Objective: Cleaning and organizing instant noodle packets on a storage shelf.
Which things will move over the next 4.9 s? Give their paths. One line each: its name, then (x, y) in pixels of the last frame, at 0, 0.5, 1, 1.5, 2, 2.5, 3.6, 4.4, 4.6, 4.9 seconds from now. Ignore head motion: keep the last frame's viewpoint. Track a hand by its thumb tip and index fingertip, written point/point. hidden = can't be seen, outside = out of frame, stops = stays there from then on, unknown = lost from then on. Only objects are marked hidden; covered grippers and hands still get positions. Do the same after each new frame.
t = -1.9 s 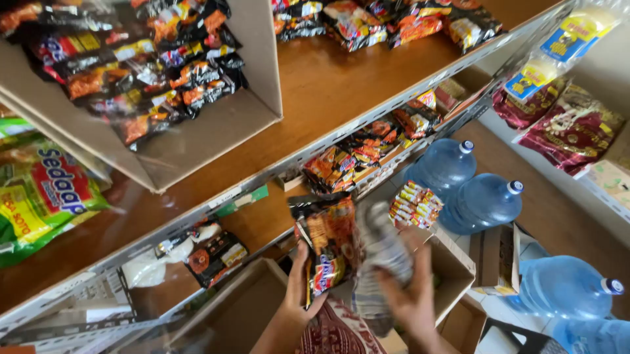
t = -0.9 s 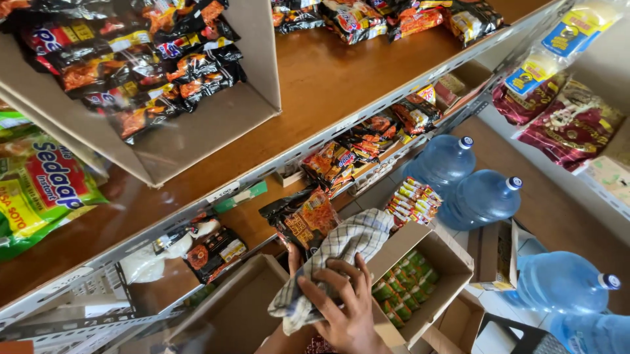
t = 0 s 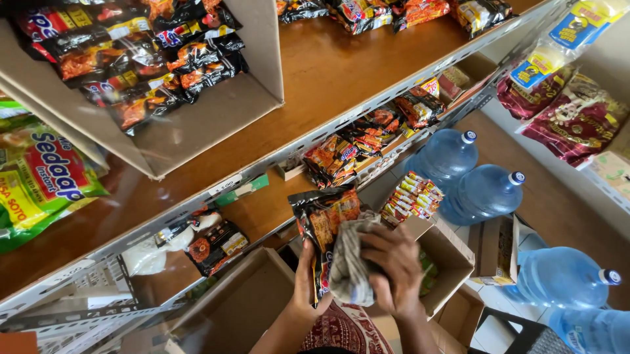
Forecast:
checkered cleaning cloth: (354, 260) (381, 242) (377, 256) (371, 260) (373, 247) (360, 270) (407, 312) (342, 295) (401, 236) (334, 289)
black and orange noodle packet: (323, 234) (338, 259) (342, 248) (329, 247) (328, 255) (304, 241) (355, 271) (333, 233) (345, 253) (338, 233)
left hand: (340, 284)/(312, 247) (327, 266)/(347, 248) (323, 258)/(350, 257) (305, 255)/(333, 245) (314, 259)/(333, 251) (306, 279)/(289, 246) (327, 235)/(322, 233) (310, 239)/(321, 227) (322, 264)/(347, 243) (300, 236)/(341, 243)
right hand: (367, 273)/(364, 253) (362, 273)/(399, 223) (363, 263)/(393, 223) (367, 282)/(365, 247) (353, 260)/(366, 226) (339, 278)/(351, 255) (403, 294)/(386, 260) (351, 327)/(337, 299) (382, 251)/(397, 227) (330, 321)/(319, 305)

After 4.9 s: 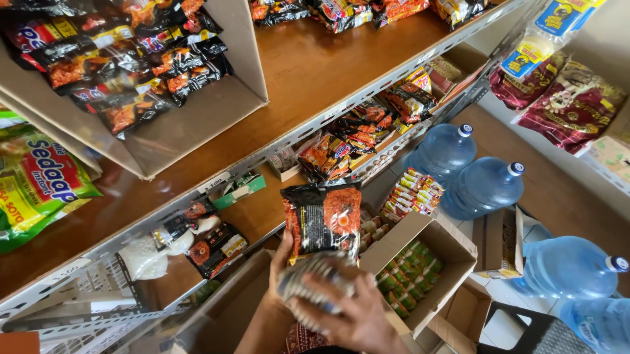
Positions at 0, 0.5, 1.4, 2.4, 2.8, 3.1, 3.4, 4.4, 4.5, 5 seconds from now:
checkered cleaning cloth: (315, 280) (351, 276) (341, 231) (379, 244) (365, 242) (360, 253) (365, 237) (369, 214) (368, 214) (372, 210)
black and orange noodle packet: (323, 226) (298, 227) (312, 248) (313, 225) (324, 235) (299, 210) (199, 106) outside outside outside
left hand: (285, 231)/(326, 236) (257, 225)/(299, 215) (291, 238)/(324, 245) (295, 242)/(295, 213) (320, 260)/(312, 227) (275, 229)/(252, 195) (231, 165)/(100, 64) outside outside outside
right hand: (313, 312)/(300, 295) (336, 291)/(346, 258) (324, 256)/(326, 228) (369, 252)/(370, 222) (351, 266)/(354, 238) (352, 263)/(360, 237) (363, 239)/(359, 224) (373, 208)/(370, 199) (372, 217)/(364, 211) (372, 210)/(363, 206)

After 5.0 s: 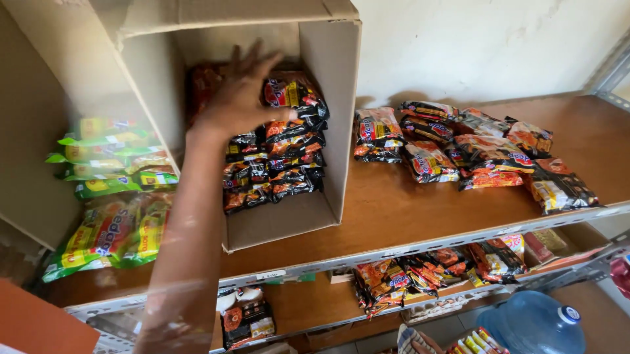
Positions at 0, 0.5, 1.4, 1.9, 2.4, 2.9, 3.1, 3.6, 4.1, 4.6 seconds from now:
checkered cleaning cloth: (415, 342) (405, 344) outside outside outside outside outside outside outside outside
black and orange noodle packet: (290, 93) (295, 81) hidden hidden hidden hidden hidden hidden hidden hidden
black and orange noodle packet: (247, 323) (247, 323) (247, 323) (247, 323) (254, 305) (256, 315) (271, 313) (336, 306) (419, 348) outside
left hand: (291, 116)/(279, 50) (282, 94)/(276, 68) (322, 156)/(303, 123) (265, 338)/(270, 312) (262, 327)/(260, 303) (272, 352)/(265, 322) (277, 348)/(291, 331) (318, 314)/(358, 334) (344, 326)/(386, 320) outside
right hand: (416, 343)/(406, 333) outside/(404, 334) outside/(403, 341) outside/(370, 332) outside outside/(331, 336) outside outside outside outside

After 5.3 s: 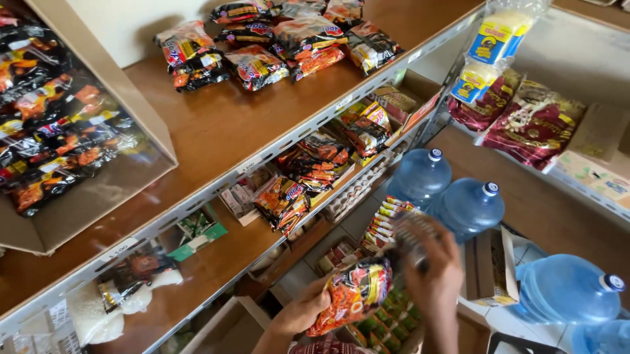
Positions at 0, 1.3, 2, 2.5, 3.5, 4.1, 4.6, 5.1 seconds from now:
checkered cleaning cloth: (413, 241) (412, 258) (378, 249) (396, 246) (363, 261) (322, 267) (241, 267) (197, 335)
black and orange noodle packet: (352, 293) (369, 268) (332, 272) (343, 275) (319, 266) (277, 277) (139, 310) (148, 300)
left hand: (324, 293)/(353, 275) (299, 234)/(280, 210) (313, 261)/(340, 256) (325, 274)/(351, 259) (293, 275)/(310, 230) (185, 300)/(169, 274) (151, 322)/(145, 295) (165, 328)/(168, 293)
right hand: (399, 251)/(405, 223) (399, 262)/(399, 249) (365, 262)/(367, 242) (382, 251)/(389, 233) (353, 273)/(355, 251) (301, 286)/(297, 258) (239, 275)/(236, 245) (196, 352)/(177, 338)

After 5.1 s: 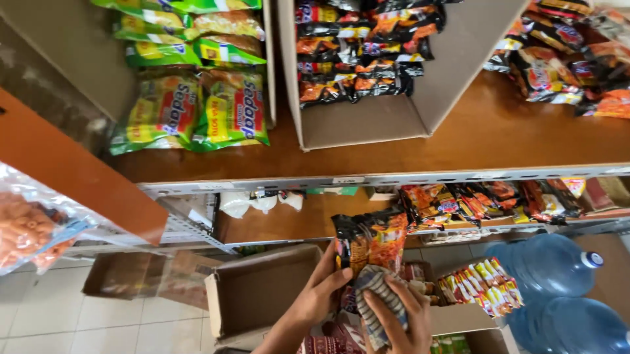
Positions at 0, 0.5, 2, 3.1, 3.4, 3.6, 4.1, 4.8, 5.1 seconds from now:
checkered cleaning cloth: (380, 303) (407, 277) (396, 247) (366, 316) (397, 325) (403, 324) (386, 309) (406, 272) (416, 253)
black and orange noodle packet: (371, 248) (362, 270) (352, 251) (331, 243) (355, 252) (348, 271) (340, 266) (351, 258) (370, 265)
left hand: (348, 271)/(346, 235) (352, 277)/(357, 238) (343, 266)/(342, 232) (293, 260)/(309, 236) (250, 237)/(302, 225) (291, 245)/(308, 233) (288, 249)/(276, 252) (350, 262)/(346, 243) (356, 260)/(342, 261)
right hand: (365, 312)/(367, 293) (390, 288)/(398, 259) (384, 262)/(383, 230) (368, 295)/(367, 281) (395, 296)/(399, 281) (386, 302)/(389, 292) (376, 288)/(379, 276) unknown

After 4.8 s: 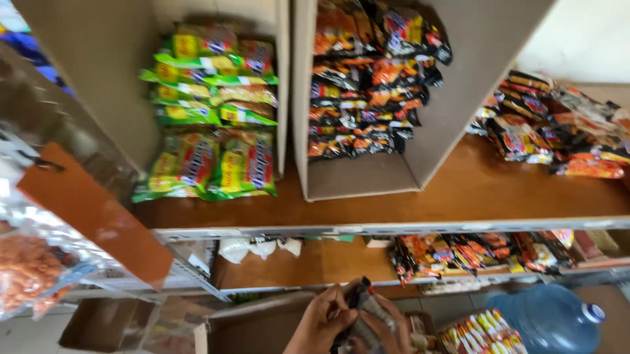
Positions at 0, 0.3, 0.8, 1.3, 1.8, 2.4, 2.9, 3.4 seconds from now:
checkered cleaning cloth: (406, 324) (414, 304) outside outside outside (410, 317) (401, 316) (395, 337)
black and orange noodle packet: (352, 310) (370, 315) (383, 319) (399, 314) (396, 303) (371, 304) (363, 309) (381, 309)
left hand: (351, 313)/(347, 294) (357, 309)/(344, 311) (347, 297)/(341, 299) (344, 282)/(342, 278) (337, 281)/(331, 284) (346, 287)/(326, 266) (343, 290)/(368, 297) (365, 299)/(384, 308)

